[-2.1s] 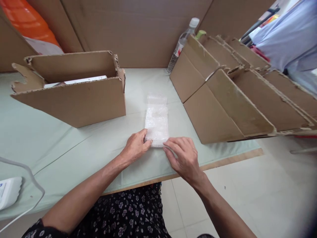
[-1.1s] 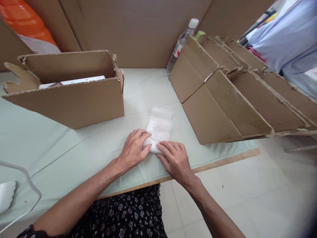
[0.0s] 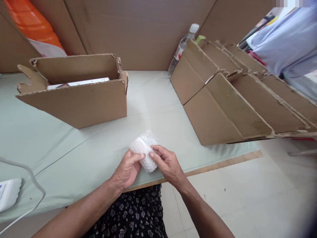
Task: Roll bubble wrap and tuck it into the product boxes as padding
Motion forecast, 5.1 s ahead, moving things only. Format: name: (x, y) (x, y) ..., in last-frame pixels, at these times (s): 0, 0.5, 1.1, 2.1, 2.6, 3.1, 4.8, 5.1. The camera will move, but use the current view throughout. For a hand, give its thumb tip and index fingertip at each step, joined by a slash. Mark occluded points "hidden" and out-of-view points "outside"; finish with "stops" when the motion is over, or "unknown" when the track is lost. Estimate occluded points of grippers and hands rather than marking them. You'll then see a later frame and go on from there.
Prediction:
bubble wrap strip: (145, 151) (142, 158) (136, 140) (119, 61) (119, 74) (112, 80) hidden hidden
cardboard box with white carton: (79, 96) (79, 96) (79, 96) (79, 96) (79, 96) (79, 96) outside outside
left hand: (148, 152)/(149, 141) (136, 154)/(141, 147) (131, 147)/(128, 131) (117, 126)/(120, 123) (116, 127)/(121, 122) (114, 127)/(119, 123) outside outside
right hand: (148, 154)/(145, 149) (155, 145)/(147, 142) (133, 149)/(134, 142) (121, 54)/(128, 51) (116, 74)/(120, 70) (118, 79)/(120, 85) outside outside

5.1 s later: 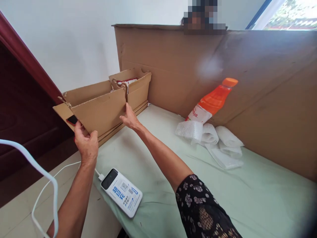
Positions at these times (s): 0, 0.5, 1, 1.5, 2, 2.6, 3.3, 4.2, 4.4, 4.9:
cardboard box with white carton: (97, 111) (109, 109) stops
cardboard box with tissue packs: outside outside outside outside outside outside (238, 232) outside outside (254, 182)
left hand: (97, 131)/(83, 118) (114, 143)/(101, 130) (208, 218)/(195, 189) (204, 233)/(205, 217) (204, 231)/(203, 209) outside/(224, 216) (189, 208)/(180, 192) unknown
right hand: (120, 117)/(123, 102) (140, 140)/(137, 130) (198, 201)/(194, 191) outside outside outside unknown

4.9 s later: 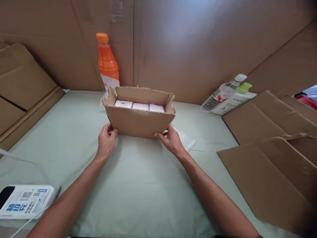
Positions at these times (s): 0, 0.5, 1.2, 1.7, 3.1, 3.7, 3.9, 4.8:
cardboard box with tissue packs: (140, 116) (136, 111) stops
bubble wrap sheet: (185, 140) (184, 145) (132, 161) (134, 164) (136, 161) (136, 168) (134, 168) (136, 173)
left hand: (117, 128)/(116, 124) (124, 140)/(115, 128) (129, 162)/(129, 149) (114, 156)/(115, 144) (109, 161)/(118, 158) (124, 170)/(132, 162) (121, 171)/(130, 164) (113, 170)/(121, 162)
right hand: (155, 133)/(158, 124) (166, 146)/(165, 137) (136, 169)/(137, 167) (183, 174)/(181, 173) (167, 159)/(160, 159) (135, 174)/(130, 161) (146, 175)/(142, 164) (160, 175)/(161, 157)

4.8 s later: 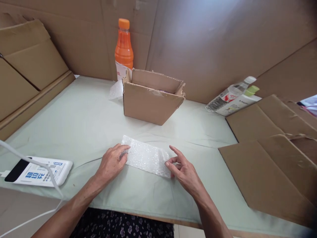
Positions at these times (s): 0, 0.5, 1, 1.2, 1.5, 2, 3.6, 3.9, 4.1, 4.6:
cardboard box with tissue packs: (152, 99) (152, 99) (152, 99) (152, 99) (152, 99) (155, 96) (59, 72) (62, 66) (61, 62) (55, 59)
bubble wrap sheet: (147, 157) (146, 150) (158, 81) (156, 89) (153, 90) (42, 45) stops
left hand: (124, 153)/(130, 148) (124, 145)/(130, 143) (136, 76)/(140, 78) unknown
right hand: (168, 161)/(168, 147) (163, 154)/(160, 143) (179, 88)/(172, 88) (174, 96)/(173, 99) (169, 101)/(170, 101) unknown

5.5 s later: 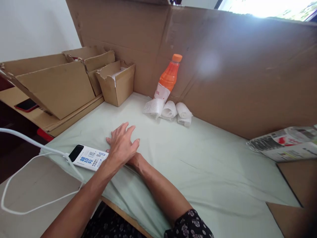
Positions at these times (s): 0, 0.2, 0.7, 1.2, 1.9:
left hand: (135, 138)/(134, 127) (142, 114)/(136, 100) (116, 86)/(115, 72) (118, 85)/(114, 75) (116, 82)/(112, 79)

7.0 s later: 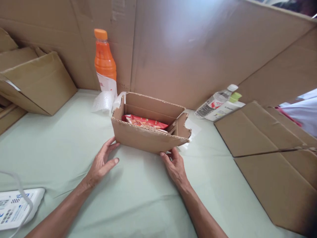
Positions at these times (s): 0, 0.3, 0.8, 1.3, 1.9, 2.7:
cardboard box with snack packets: (149, 126) (148, 119) (143, 119) stops
long bubble wrap strip: (192, 131) (192, 131) (180, 137) (158, 188) (137, 204) (139, 220)
left hand: (118, 157)/(116, 138) (117, 153)/(116, 134) (116, 152)/(115, 136) (124, 169)/(128, 159) (127, 181)/(133, 168) (135, 198)/(147, 181)
right hand: (162, 151)/(163, 148) (161, 143)/(160, 137) (179, 147)/(176, 144) (155, 208)/(153, 194) (149, 198)/(143, 196) (164, 159)/(169, 150)

